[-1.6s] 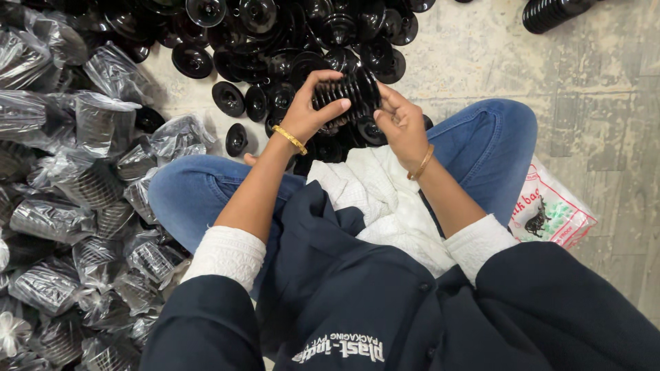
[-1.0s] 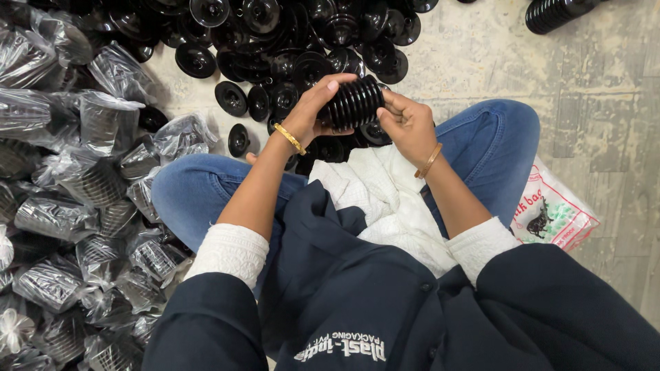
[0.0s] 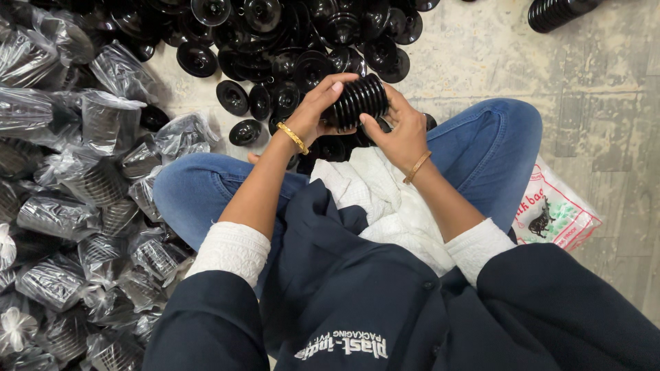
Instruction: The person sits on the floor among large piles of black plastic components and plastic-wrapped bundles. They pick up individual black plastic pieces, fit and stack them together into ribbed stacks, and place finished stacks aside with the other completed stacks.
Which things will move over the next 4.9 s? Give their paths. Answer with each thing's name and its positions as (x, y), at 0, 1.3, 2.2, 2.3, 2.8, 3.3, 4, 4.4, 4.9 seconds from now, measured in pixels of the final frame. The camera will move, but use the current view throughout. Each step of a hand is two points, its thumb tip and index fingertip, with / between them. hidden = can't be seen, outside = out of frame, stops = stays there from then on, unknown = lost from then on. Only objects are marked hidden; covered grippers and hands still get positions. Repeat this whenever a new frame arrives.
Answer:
ribbed stack of black plastic lids: (358, 101) (582, 6) stops
ribbed stack of black plastic lids: hidden hidden hidden hidden hidden hidden (303, 45) (319, 81) (342, 92)
left hand: (339, 83)/(356, 78) (310, 83)/(313, 72) (304, 98)/(303, 85) (298, 100)/(293, 79) (297, 84)/(288, 59) (290, 82)/(282, 59) (286, 46)/(289, 27) (315, 75)/(314, 63) (334, 95)/(339, 65)
right hand: (363, 119)/(378, 80) outside/(613, 3) (395, 10)/outside (376, 49)/(369, 13) (456, 65)/(455, 46) (386, 81)/(396, 59) (404, 72)/(405, 61) (384, 94)/(384, 68) (371, 99)/(371, 79)

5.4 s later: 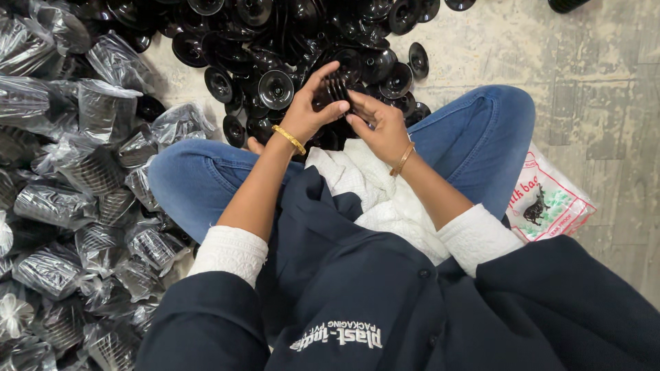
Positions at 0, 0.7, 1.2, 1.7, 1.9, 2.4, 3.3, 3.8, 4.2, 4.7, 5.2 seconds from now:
black plastic lid: (418, 60) (416, 57) (340, 85) hidden hidden hidden hidden hidden hidden hidden hidden
black plastic lid: hidden (398, 76) (398, 76) (400, 80) (404, 75) (344, 80) hidden hidden hidden hidden hidden
left hand: (346, 107)/(337, 64) (349, 108)/(334, 66) (350, 101)/(334, 56) (352, 100)/(334, 64) (350, 102)/(336, 64) (348, 99)/(332, 56) (337, 89)/(330, 58) (339, 88)/(329, 58) (337, 87)/(328, 59) (331, 81)/(319, 56) (335, 86)/(323, 58)
right hand: (352, 119)/(349, 92) (416, 54)/(415, 44) (351, 111)/(343, 83) (402, 88)/(401, 79) (403, 92)/(406, 85) (355, 102)/(347, 77) (355, 101)/(346, 75) (369, 60)/(361, 50) (356, 81)/(352, 64) (382, 72)/(373, 64) (370, 50)/(369, 39)

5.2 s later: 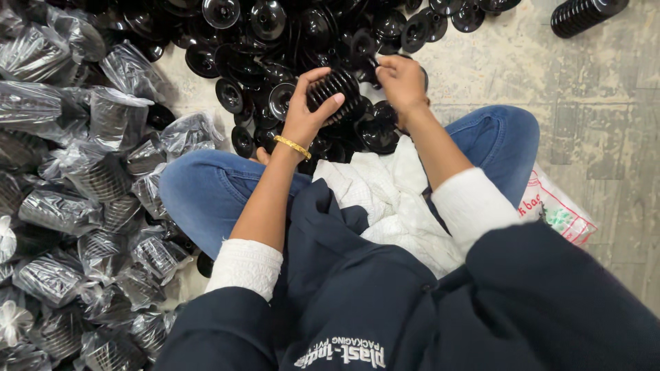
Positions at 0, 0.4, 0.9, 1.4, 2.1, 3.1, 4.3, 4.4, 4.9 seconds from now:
ribbed stack of black plastic lids: (334, 95) (339, 95) (345, 100) (349, 103) (350, 103) (578, 33) outside stops
black plastic lid: hidden hidden hidden hidden hidden hidden (390, 100) (387, 102) (409, 91)
left hand: (341, 99)/(329, 72) (337, 95)/(330, 73) (337, 92)/(339, 81) (340, 93)/(343, 86) (336, 89)/(342, 86) (335, 121)/(349, 108) (316, 103)/(306, 70) (325, 112)/(313, 81) (307, 102)/(302, 94)
right hand: (375, 65)/(374, 55) (373, 94)/(371, 76) (377, 107)/(374, 87) (371, 112)/(375, 87) (354, 129)/(375, 79) (558, 28)/(589, 30) (387, 117)/(385, 86) (385, 117)/(382, 89) (390, 105)/(403, 73)

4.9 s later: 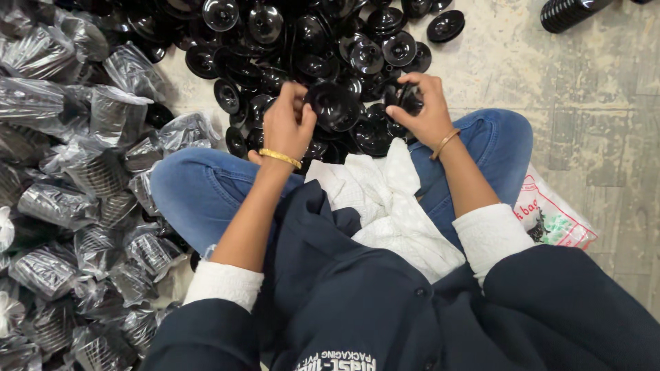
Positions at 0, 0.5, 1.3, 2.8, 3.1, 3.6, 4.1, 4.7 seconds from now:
black plastic lid: (408, 98) (410, 100) (395, 104) (355, 105) (353, 110) hidden hidden hidden
left hand: (308, 107)/(303, 99) (319, 104)/(308, 108) (318, 96)/(315, 91) (343, 120)/(335, 95) (346, 121)/(342, 97) (343, 125)/(335, 93) stops
right hand: (390, 112)/(403, 80) (393, 104)/(413, 98) (408, 88)/(397, 99) (356, 118)/(357, 98) (357, 130)/(355, 103) (366, 126)/(357, 98) (387, 100)/(389, 75) (357, 136)/(345, 103)

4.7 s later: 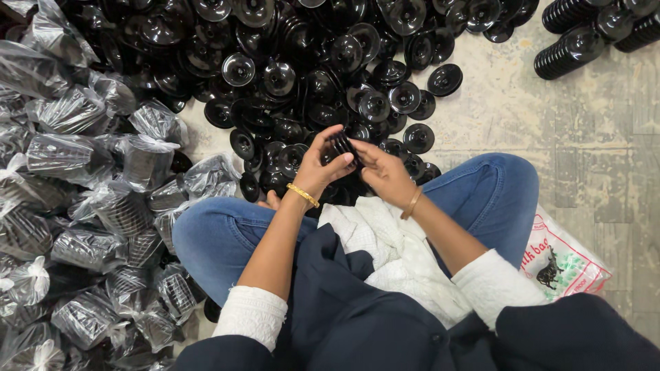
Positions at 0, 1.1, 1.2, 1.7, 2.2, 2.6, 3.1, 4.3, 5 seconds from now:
ribbed stack of black plastic lids: (342, 148) (328, 139) (328, 138) (306, 122) (324, 129) (328, 138) (340, 142) (334, 141) (319, 132)
black plastic lid: hidden (374, 130) (380, 129) (405, 110) (388, 130) (373, 126) (354, 132) hidden hidden
left hand: (350, 157)/(341, 127) (339, 146)/(325, 118) (338, 144)/(324, 117) (316, 126)/(297, 103) (338, 133)/(322, 105) (342, 141)/(330, 116) (353, 152)/(342, 118) (339, 138)/(332, 117) (327, 125)/(314, 112)
right hand: (363, 172)/(351, 141) (374, 144)/(372, 110) (377, 145)/(378, 110) (389, 124)/(408, 103) (395, 134)/(389, 126) (382, 138)/(378, 127) (360, 144)/(356, 128) (357, 143)/(352, 132) (381, 131)/(373, 124)

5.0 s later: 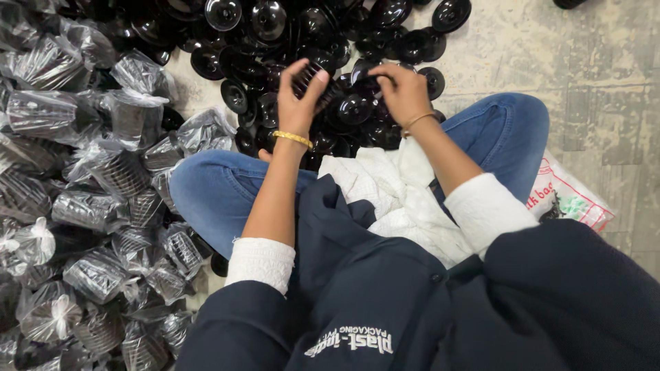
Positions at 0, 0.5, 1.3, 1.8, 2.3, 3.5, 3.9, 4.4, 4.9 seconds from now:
ribbed stack of black plastic lids: (315, 86) (348, 99) (316, 85) (326, 88) (328, 91) (431, 33) (521, 18) outside (475, 10)
left hand: (322, 77)/(307, 64) (361, 111)/(353, 85) (333, 87)/(313, 63) (335, 91)/(323, 67) (338, 93)/(326, 70) (324, 90)/(336, 68) (326, 100)/(341, 85) (326, 106)/(340, 92) (327, 108)/(341, 95)
right hand: (380, 83)/(372, 75) (369, 77)/(357, 68) (421, 50)/(419, 37) (352, 93)/(345, 72) (449, 34)/(443, 20) (424, 57)/(454, 19) (501, 55)/(528, 33) outside (452, 1)/outside

